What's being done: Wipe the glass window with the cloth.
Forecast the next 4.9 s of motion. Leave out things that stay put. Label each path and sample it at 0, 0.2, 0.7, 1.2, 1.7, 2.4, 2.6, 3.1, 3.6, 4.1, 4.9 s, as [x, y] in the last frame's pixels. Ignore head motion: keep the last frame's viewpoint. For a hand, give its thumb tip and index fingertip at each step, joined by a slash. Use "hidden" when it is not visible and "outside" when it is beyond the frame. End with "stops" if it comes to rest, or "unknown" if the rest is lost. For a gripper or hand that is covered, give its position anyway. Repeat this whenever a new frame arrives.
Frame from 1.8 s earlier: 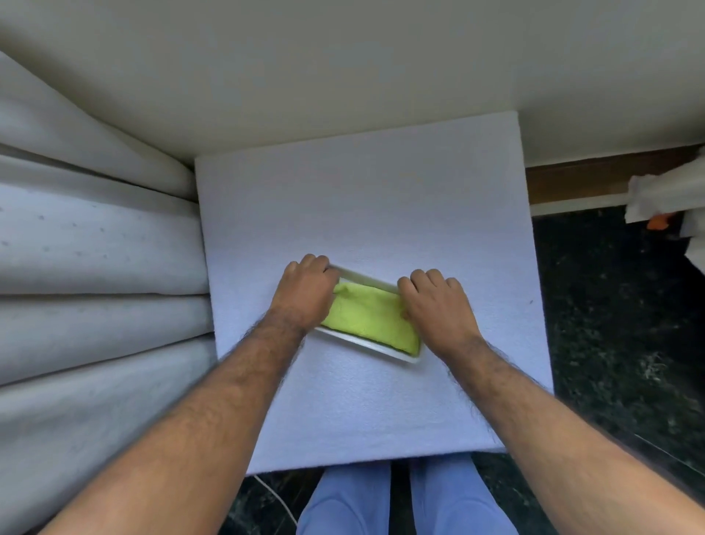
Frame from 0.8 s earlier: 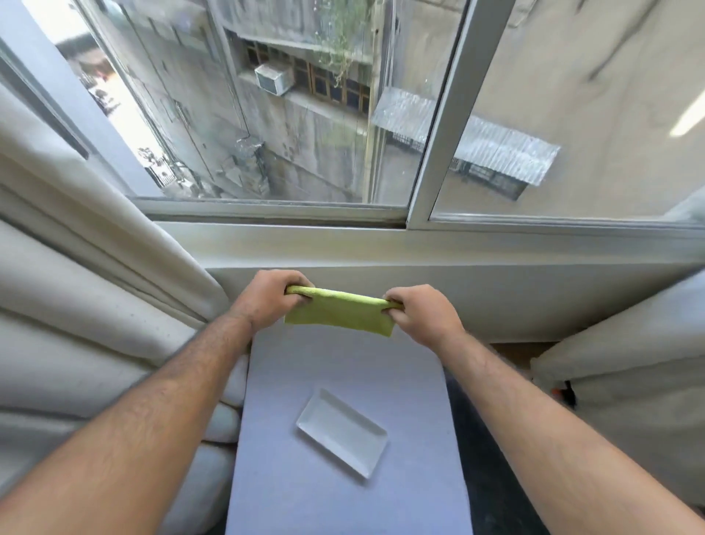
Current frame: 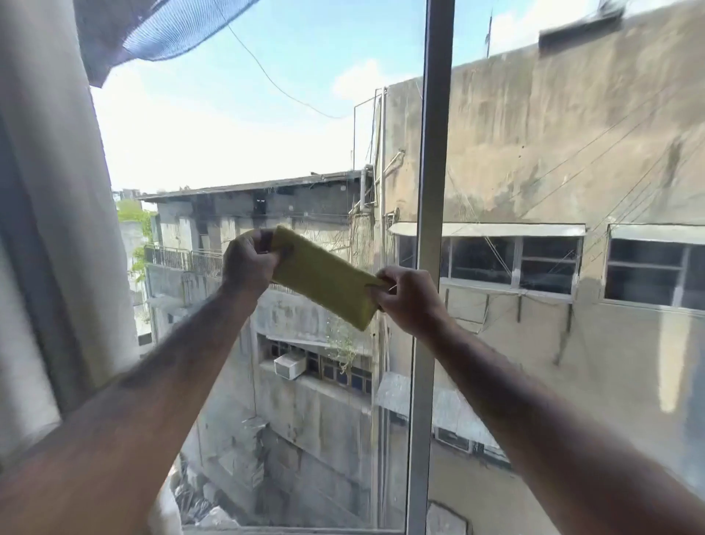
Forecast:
folded green cloth: [325, 278] [310, 245] [284, 241] [293, 230] [334, 199] [281, 192] [354, 252] [384, 248] [330, 191] [291, 216] [274, 203]
left hand: [286, 249]/[279, 237] [286, 199]/[281, 187] [279, 194]/[283, 190] [317, 235]/[294, 212] [347, 206]/[339, 178] [293, 193]/[271, 170] [349, 271]/[365, 249] [391, 273]/[398, 244] [341, 196]/[330, 167] [304, 226]/[291, 197] [291, 206]/[267, 182]
right hand: [374, 289]/[375, 286] [356, 264]/[368, 253] [400, 218]/[439, 179] [406, 213]/[440, 180] [414, 211]/[440, 180] [425, 211]/[439, 180] stops

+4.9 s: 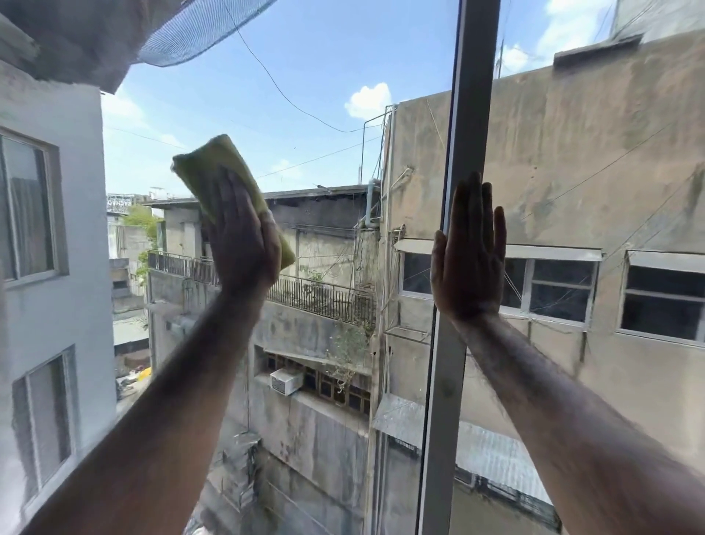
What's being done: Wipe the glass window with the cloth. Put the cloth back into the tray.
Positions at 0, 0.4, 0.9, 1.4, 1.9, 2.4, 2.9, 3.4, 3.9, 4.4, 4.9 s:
folded green cloth: [233, 207] [306, 274] [381, 236] [248, 191] [226, 265] [339, 236] [340, 260] [342, 270] [343, 309] outside outside
left hand: [260, 212]/[228, 177] [315, 302]/[315, 260] [390, 267]/[395, 223] [275, 193]/[244, 157] [253, 272]/[224, 236] [383, 260]/[346, 215] [319, 226]/[344, 207] [332, 222]/[328, 202] [291, 301]/[273, 294] outside outside
right hand: [451, 229]/[474, 183] [450, 228]/[474, 182] [451, 229]/[474, 182] [451, 227]/[474, 181] [450, 228]/[473, 182] [451, 228]/[473, 182] [451, 229]/[473, 183] [403, 256]/[436, 201] [386, 350]/[394, 341] outside outside

